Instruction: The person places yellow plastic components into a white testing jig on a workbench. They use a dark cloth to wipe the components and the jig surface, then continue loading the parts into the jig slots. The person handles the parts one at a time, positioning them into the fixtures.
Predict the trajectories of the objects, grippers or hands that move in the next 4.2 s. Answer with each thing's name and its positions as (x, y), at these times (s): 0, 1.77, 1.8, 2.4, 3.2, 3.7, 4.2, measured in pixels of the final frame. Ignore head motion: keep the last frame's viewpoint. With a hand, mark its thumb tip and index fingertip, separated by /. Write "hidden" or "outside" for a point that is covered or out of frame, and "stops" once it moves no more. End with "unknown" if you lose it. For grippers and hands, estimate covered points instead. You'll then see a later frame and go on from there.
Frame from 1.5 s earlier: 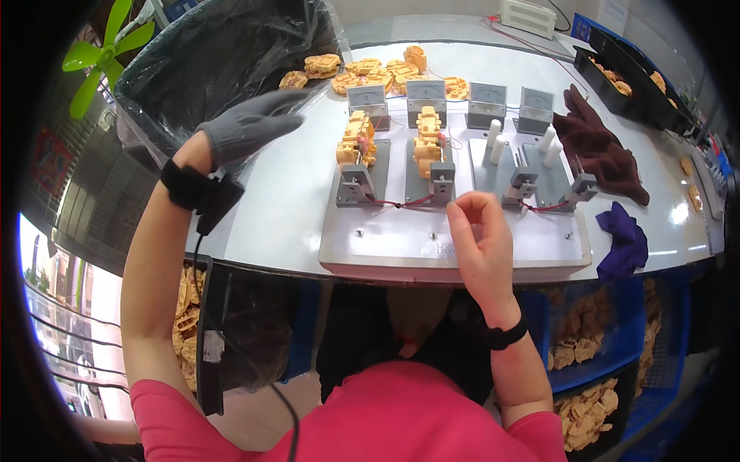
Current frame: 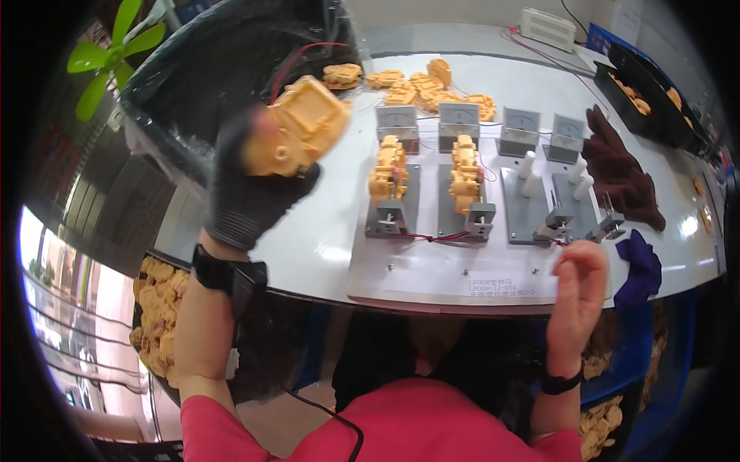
yellow plastic gearbox: (296, 127) (507, 119) (515, 129) (525, 143) (529, 179) stops
left hand: (247, 135)/(280, 116) (533, 118)/(503, 96) (535, 128)/(505, 102) (546, 158)/(515, 127) (360, 225)/(358, 162) (343, 259)/(346, 240) (350, 262)/(350, 243)
right hand: (557, 267)/(564, 250) (537, 255)/(551, 237) (535, 257)/(549, 237) (537, 256)/(552, 236) (553, 241)/(559, 236) (555, 249)/(554, 249) (547, 275)/(544, 268)

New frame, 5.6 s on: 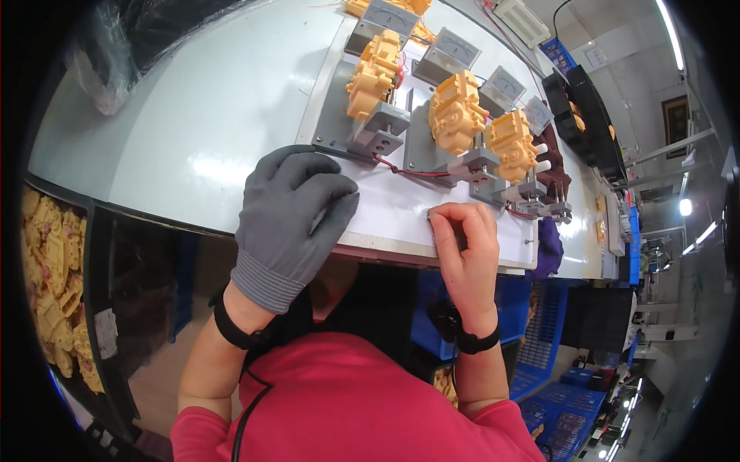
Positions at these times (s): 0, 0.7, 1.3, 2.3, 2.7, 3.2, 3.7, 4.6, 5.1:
left hand: (345, 198)/(342, 187) (344, 190)/(339, 180) (343, 192)/(339, 184) (348, 189)/(341, 185) (356, 194)/(348, 187) (359, 190)/(349, 187) (359, 193)/(351, 189) (359, 210)/(358, 195) (342, 199)/(342, 187)
right hand: (434, 220)/(438, 216) (435, 216)/(437, 212) (432, 217)/(436, 211) (437, 215)/(437, 209) (443, 216)/(444, 212) (452, 215)/(449, 209) (458, 215)/(452, 210) (461, 224)/(454, 217) (453, 230)/(455, 215)

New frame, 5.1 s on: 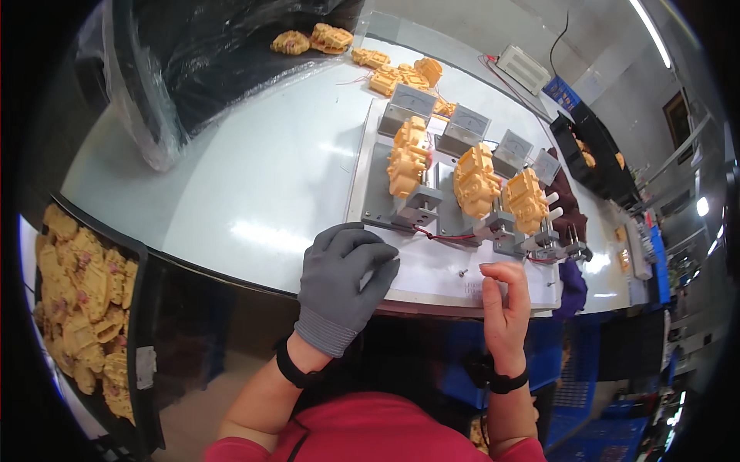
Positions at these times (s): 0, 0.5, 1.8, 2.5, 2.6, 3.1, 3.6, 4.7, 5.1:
left hand: (387, 263)/(386, 253) (378, 257)/(374, 250) (390, 253)/(388, 246) (380, 257)/(377, 249) (377, 258)/(374, 249) (368, 258)/(366, 245) (364, 258)/(361, 246) (384, 259)/(381, 250) (380, 264)/(382, 253)
right hand: (481, 282)/(482, 269) (459, 297)/(461, 283) (434, 146)/(397, 134) (518, 291)/(512, 281) (513, 285)/(511, 273) (537, 276)/(535, 266) (510, 282)/(514, 275) (462, 279)/(465, 273) (461, 282)/(466, 275)

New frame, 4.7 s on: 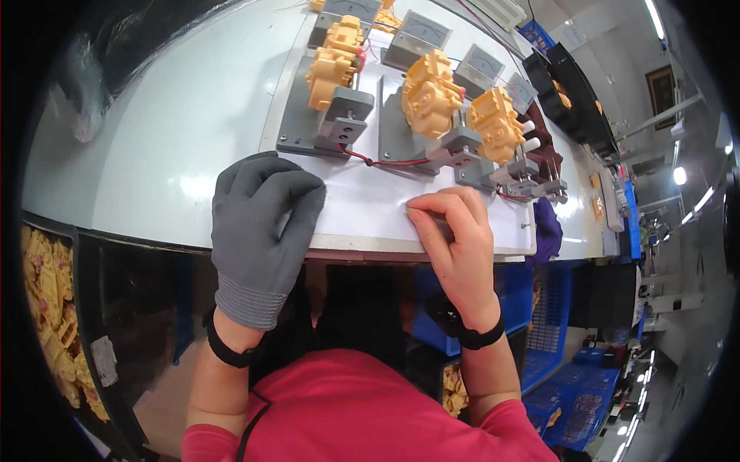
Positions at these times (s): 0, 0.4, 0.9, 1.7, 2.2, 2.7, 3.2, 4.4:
left hand: (310, 195)/(305, 184) (306, 201)/(307, 187) (313, 204)/(309, 190) (313, 210)/(311, 193) (300, 216)/(301, 200) (278, 222)/(277, 201) (284, 210)/(283, 193) (268, 181)/(258, 134)
right hand: (415, 216)/(418, 208) (414, 219)/(420, 211) (421, 218)/(425, 208) (411, 225)/(413, 217) (411, 232)/(415, 224) (403, 241)/(407, 229) (405, 237)/(408, 228) (337, 165)/(361, 106)

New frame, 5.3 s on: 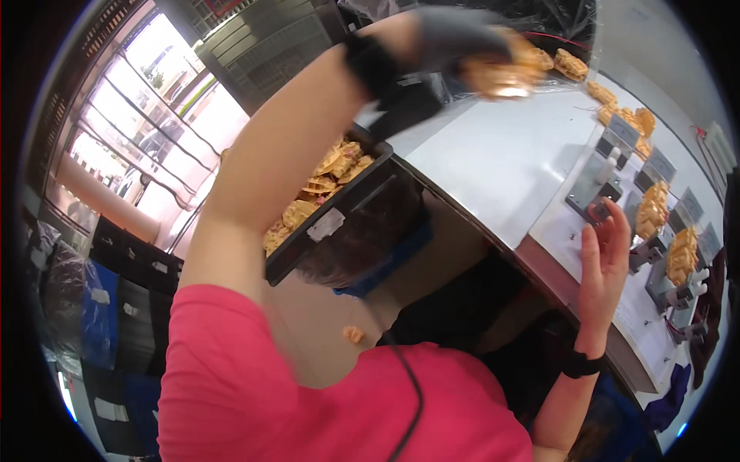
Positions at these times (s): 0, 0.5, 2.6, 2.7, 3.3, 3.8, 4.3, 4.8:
yellow plastic gearbox: (504, 67) (236, 149) hidden hidden hidden hidden hidden hidden
yellow plastic gearbox: (652, 210) (652, 210) (652, 210) (652, 210) (652, 210) (652, 210) (652, 187) (243, 183)
left hand: (514, 66)/(513, 62) (256, 124)/(242, 115) (526, 200)/(537, 191) (527, 199)/(536, 189) (535, 196)/(544, 183) (630, 170)/(640, 149) (654, 198)/(649, 177) (245, 196)/(228, 163)
right hand: (588, 231)/(605, 202) (589, 232)/(613, 198) (599, 284)/(610, 281) (599, 284)/(610, 280) (601, 281)/(610, 282) (621, 263)/(652, 244) (629, 256)/(642, 246) (629, 268)/(648, 241)

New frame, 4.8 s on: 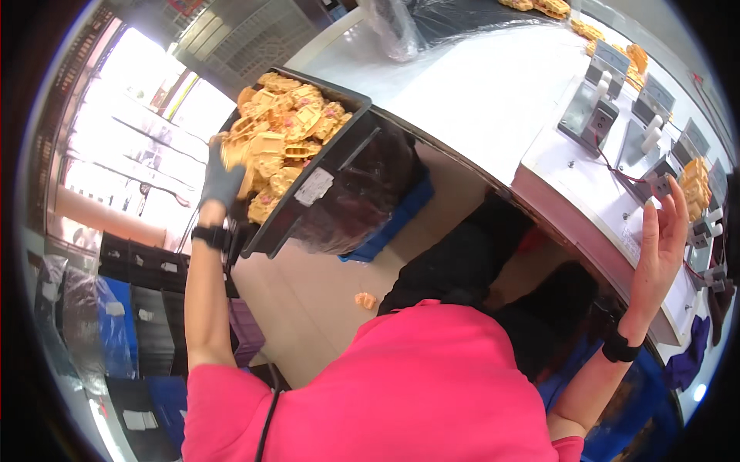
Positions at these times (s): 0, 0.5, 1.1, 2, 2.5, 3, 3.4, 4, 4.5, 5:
yellow plastic gearbox: (695, 188) (695, 188) (695, 188) (695, 188) (679, 173) (425, 2) (305, 103) hidden hidden hidden
left hand: (239, 164)/(220, 136) (451, 127)/(456, 82) (549, 175)/(553, 135) (547, 147)/(555, 103) (697, 199)/(688, 166) (416, 12)/outside (324, 105)/(322, 72) (533, 44)/(531, 23) (631, 85)/(641, 92) (579, 62)/(595, 53)
right hand: (645, 203)/(663, 175) (665, 270)/(670, 263) (656, 270)/(665, 264) (660, 266)/(678, 257) (671, 245)/(687, 226) (685, 268)/(701, 249) (677, 267)/(697, 246) unknown

